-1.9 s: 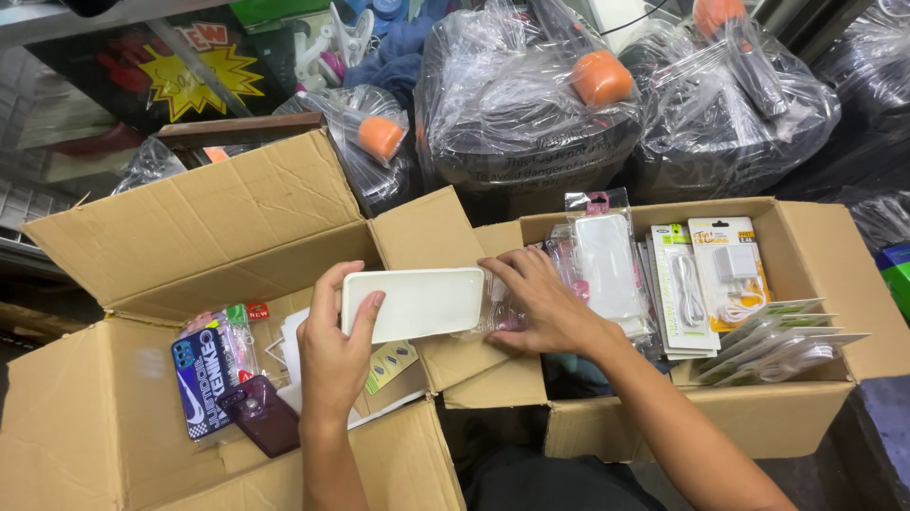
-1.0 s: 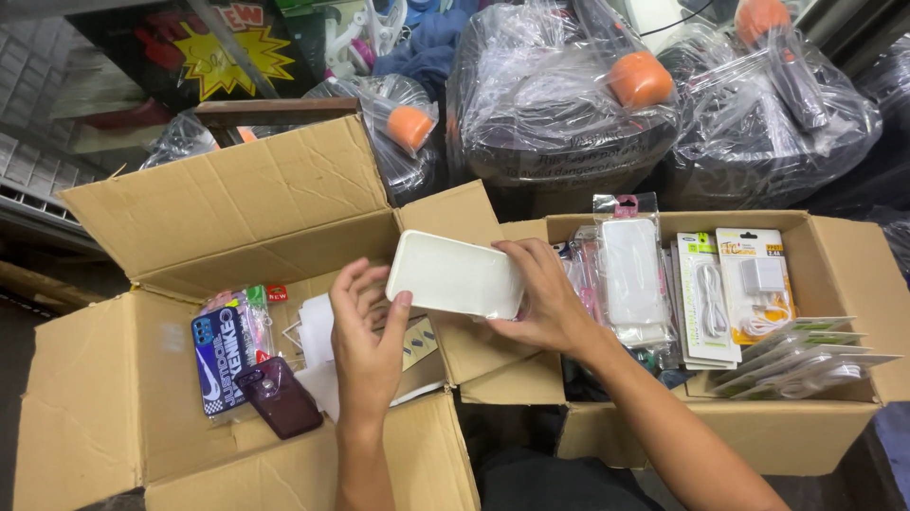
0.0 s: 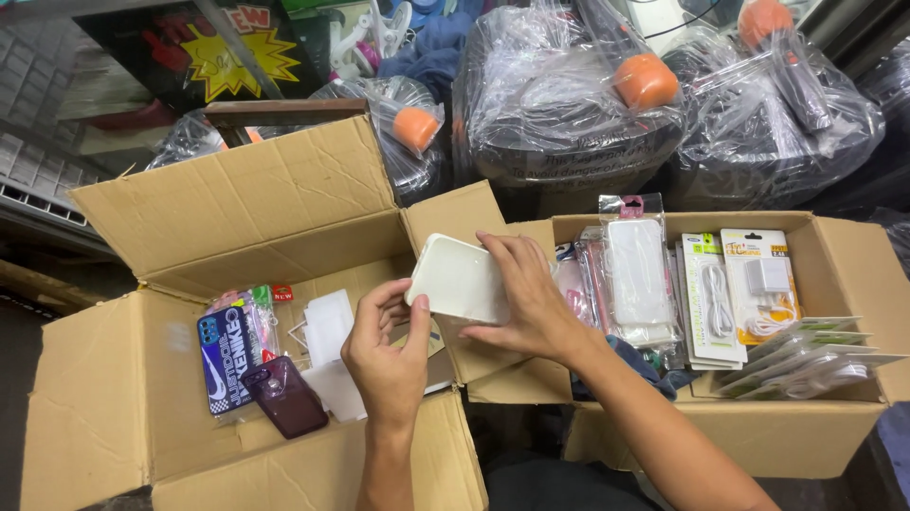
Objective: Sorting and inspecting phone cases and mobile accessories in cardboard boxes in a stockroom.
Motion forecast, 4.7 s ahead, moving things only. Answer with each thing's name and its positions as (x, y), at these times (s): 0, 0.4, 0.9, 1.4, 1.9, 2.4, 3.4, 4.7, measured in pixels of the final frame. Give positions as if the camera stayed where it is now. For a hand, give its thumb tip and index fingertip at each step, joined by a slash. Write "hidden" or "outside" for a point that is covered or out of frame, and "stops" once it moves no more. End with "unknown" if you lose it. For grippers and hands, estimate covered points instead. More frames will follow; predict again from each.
white phone case: (469, 281) (478, 281) (496, 283) (512, 287) (514, 283) (515, 281) (522, 288) (515, 324)
clear plastic sleeve with pink header: (500, 288) (492, 287) (496, 283) (512, 287) (514, 283) (515, 281) (522, 288) (518, 330)
left hand: (424, 299)/(407, 284) (437, 303)/(421, 287) (468, 316)/(463, 288) (471, 329)/(464, 303) (471, 321)/(463, 313) (458, 312)/(451, 304) (477, 304)/(461, 287) (478, 271)/(478, 257)
right hand: (466, 333)/(482, 234) (476, 320)/(482, 234) (483, 317)/(490, 233) (501, 327)/(496, 241) (504, 321)/(503, 236) (507, 317)/(513, 234) (514, 326)/(510, 241) (533, 269)/(522, 256)

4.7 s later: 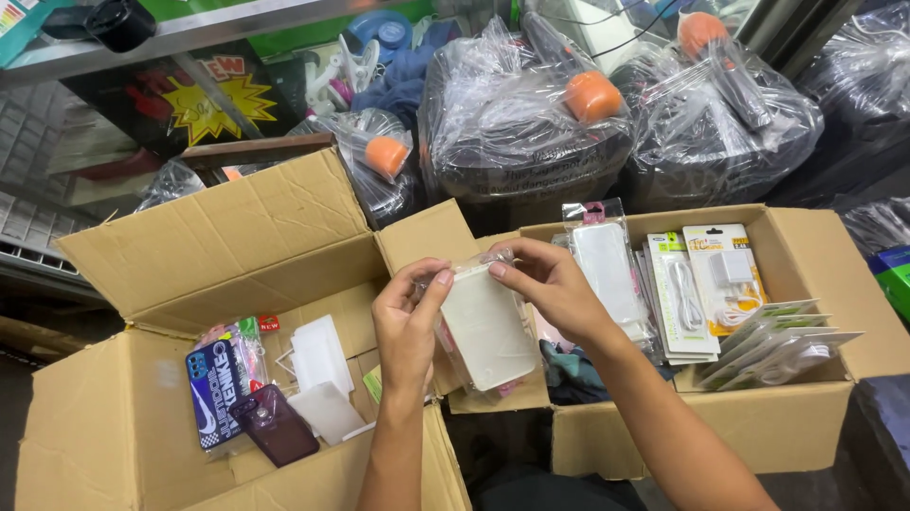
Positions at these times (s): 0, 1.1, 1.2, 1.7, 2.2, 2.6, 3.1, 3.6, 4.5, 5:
white phone case: (483, 325) (488, 338) (490, 337) (490, 337) (506, 339) (532, 332) (564, 291) (575, 275) (555, 267) (563, 283)
clear plastic sleeve with pink header: (486, 331) (492, 344) (494, 342) (494, 344) (510, 346) (536, 341) (560, 300) (574, 283) (556, 269) (563, 286)
left hand: (445, 278)/(444, 265) (451, 290)/(454, 280) (464, 302)/(465, 299) (472, 296)/(469, 277) (479, 306)/(471, 275) (492, 287)/(487, 264) (543, 276)/(538, 263) (570, 292)/(551, 278) (551, 304)/(538, 281) (566, 334)/(560, 328)
right hand: (495, 272)/(486, 261) (502, 278)/(483, 277) (505, 272)/(486, 273) (487, 295)/(484, 279) (511, 295)/(507, 283) (548, 285)/(538, 272) (609, 256)/(603, 238) (620, 239)/(621, 214) (606, 336)/(587, 325) (581, 319)/(576, 312)

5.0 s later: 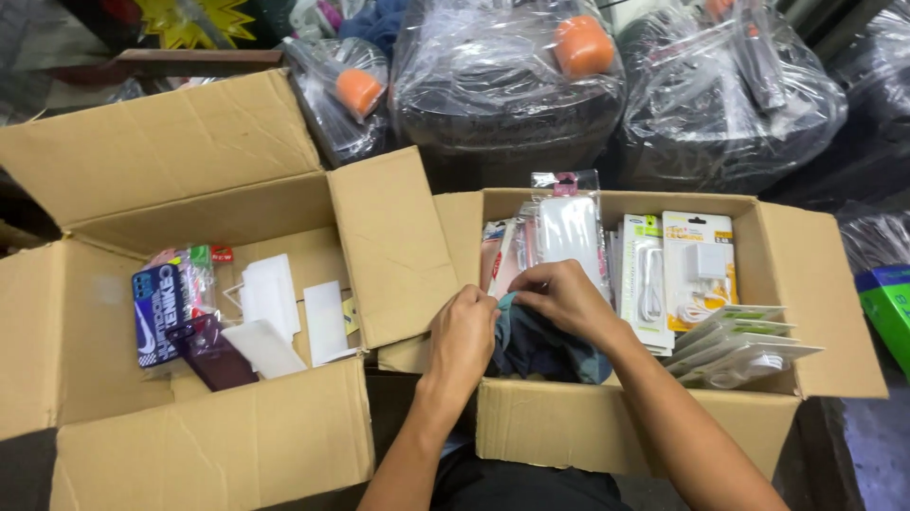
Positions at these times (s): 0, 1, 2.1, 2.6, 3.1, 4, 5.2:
purple phone case: (212, 355) (194, 363) (209, 281) (292, 250) (341, 245) (349, 241) (447, 264)
white foam insert: (264, 351) (264, 351) (264, 351) (264, 351) (264, 351) (282, 303) (355, 257)
left hand: (496, 312)/(492, 305) (241, 338)/(248, 322) (144, 319)/(141, 296) (220, 313)/(211, 295) (277, 308)/(271, 291) (297, 319)/(291, 311) (373, 284)/(361, 249)
right hand: (516, 299)/(513, 291) (294, 340)/(293, 318) (267, 290)/(287, 291) (273, 276)/(274, 258) (311, 292)/(311, 239) (328, 280)/(322, 241) (452, 282)/(415, 269)

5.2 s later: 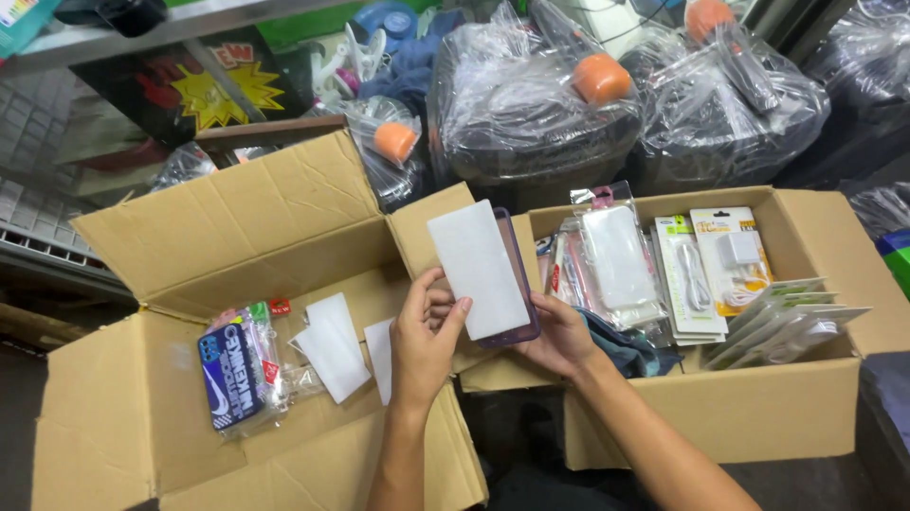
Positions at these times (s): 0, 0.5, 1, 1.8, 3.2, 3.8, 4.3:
purple phone case: (515, 281) (524, 283) (536, 276) (542, 283) (539, 311) (540, 323) (553, 334)
white foam insert: (478, 270) (547, 280) (568, 282) (577, 296) (575, 326) (579, 337) (600, 347)
left hand: (468, 302)/(448, 271) (510, 310)/(486, 278) (532, 332)/(503, 301) (527, 335)/(511, 315) (521, 315)/(512, 303) (523, 304)/(513, 291) (535, 293)/(529, 282)
right hand: (536, 294)/(493, 288) (561, 297)/(523, 289) (559, 312)/(538, 281) (558, 336)/(543, 322) (570, 321)/(559, 307) (567, 321)/(556, 302) (566, 300)/(555, 282)

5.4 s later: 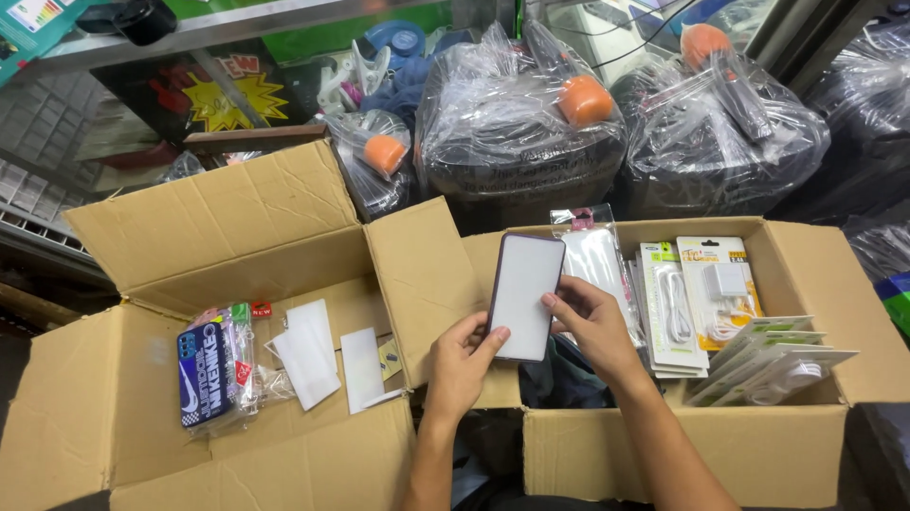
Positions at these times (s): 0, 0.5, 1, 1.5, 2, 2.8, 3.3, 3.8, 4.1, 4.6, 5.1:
purple phone case: (525, 298) (537, 289) (588, 303) (598, 288) (631, 282) (484, 296) (374, 329) (339, 325) (346, 323) (410, 319) (484, 311)
white foam insert: (525, 298) (538, 290) (567, 289) (598, 288) (631, 282) (485, 296) (374, 329) (339, 325) (346, 323) (410, 319) (486, 311)
clear plastic sleeve with red NEW label: (263, 372) (263, 372) (263, 372) (263, 372) (263, 372) (263, 372) (263, 372) (266, 353) (265, 343) (309, 305) (424, 310)
left hand: (506, 331)/(505, 320) (511, 339)/(500, 311) (546, 354)/(551, 320) (552, 335)/(541, 306) (539, 376)/(539, 385) (412, 332)/(416, 317) (297, 355)/(283, 345) (300, 359)/(286, 361) (281, 346)/(281, 342) (338, 330)/(347, 317) (459, 342)/(450, 309)
right hand: (550, 297)/(542, 283) (565, 296)/(572, 272) (573, 314)/(576, 289) (612, 309)/(610, 295) (645, 302)/(645, 292) (505, 311)/(501, 303) (396, 335)/(395, 325) (357, 332)/(359, 322) (365, 332)/(367, 323) (433, 324)/(425, 314) (513, 323)/(500, 310)

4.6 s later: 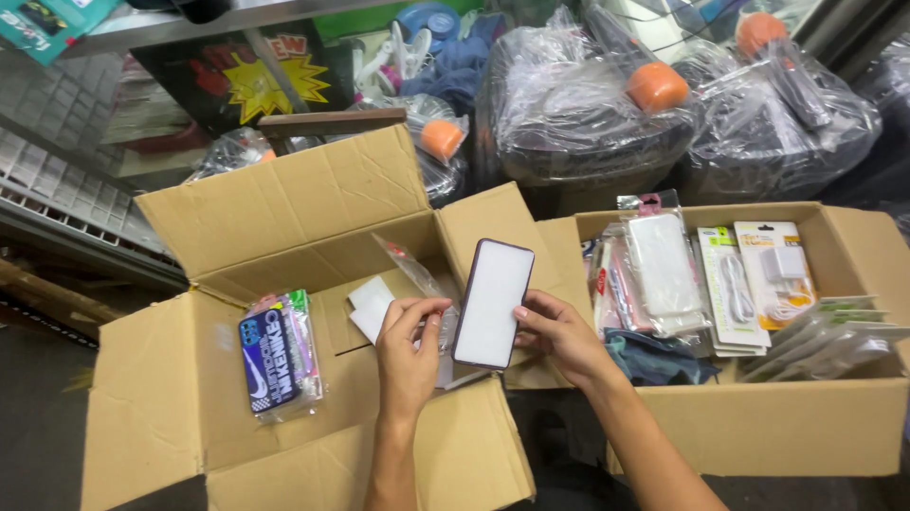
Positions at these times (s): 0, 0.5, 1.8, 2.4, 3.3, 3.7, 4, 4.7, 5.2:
purple phone case: (493, 304) (581, 293) (659, 331) (639, 332) (671, 281) (675, 268) (680, 265) (648, 306) (640, 299)
white foam insert: (493, 304) (582, 293) (659, 332) (639, 332) (671, 281) (675, 268) (680, 265) (648, 306) (640, 299)
clear plastic sleeve with red NEW label: (424, 288) (533, 292) (637, 298) (649, 274) (667, 255) (666, 279) (671, 269) (633, 297) (614, 322)
left hand: (436, 314)/(443, 302) (566, 324)/(552, 291) (623, 327)/(612, 287) (608, 326)/(599, 298) (630, 328)/(610, 292) (620, 332)/(601, 291) (621, 328)/(592, 291) (637, 340)/(653, 306) (617, 358)/(660, 330)
right hand: (520, 308)/(506, 298) (606, 305)/(586, 292) (643, 342)/(611, 350) (673, 300)/(643, 287) (700, 295)/(685, 276) (715, 280)/(699, 259) (715, 281)/(699, 260) (673, 295)/(653, 283) (643, 338)/(634, 299)

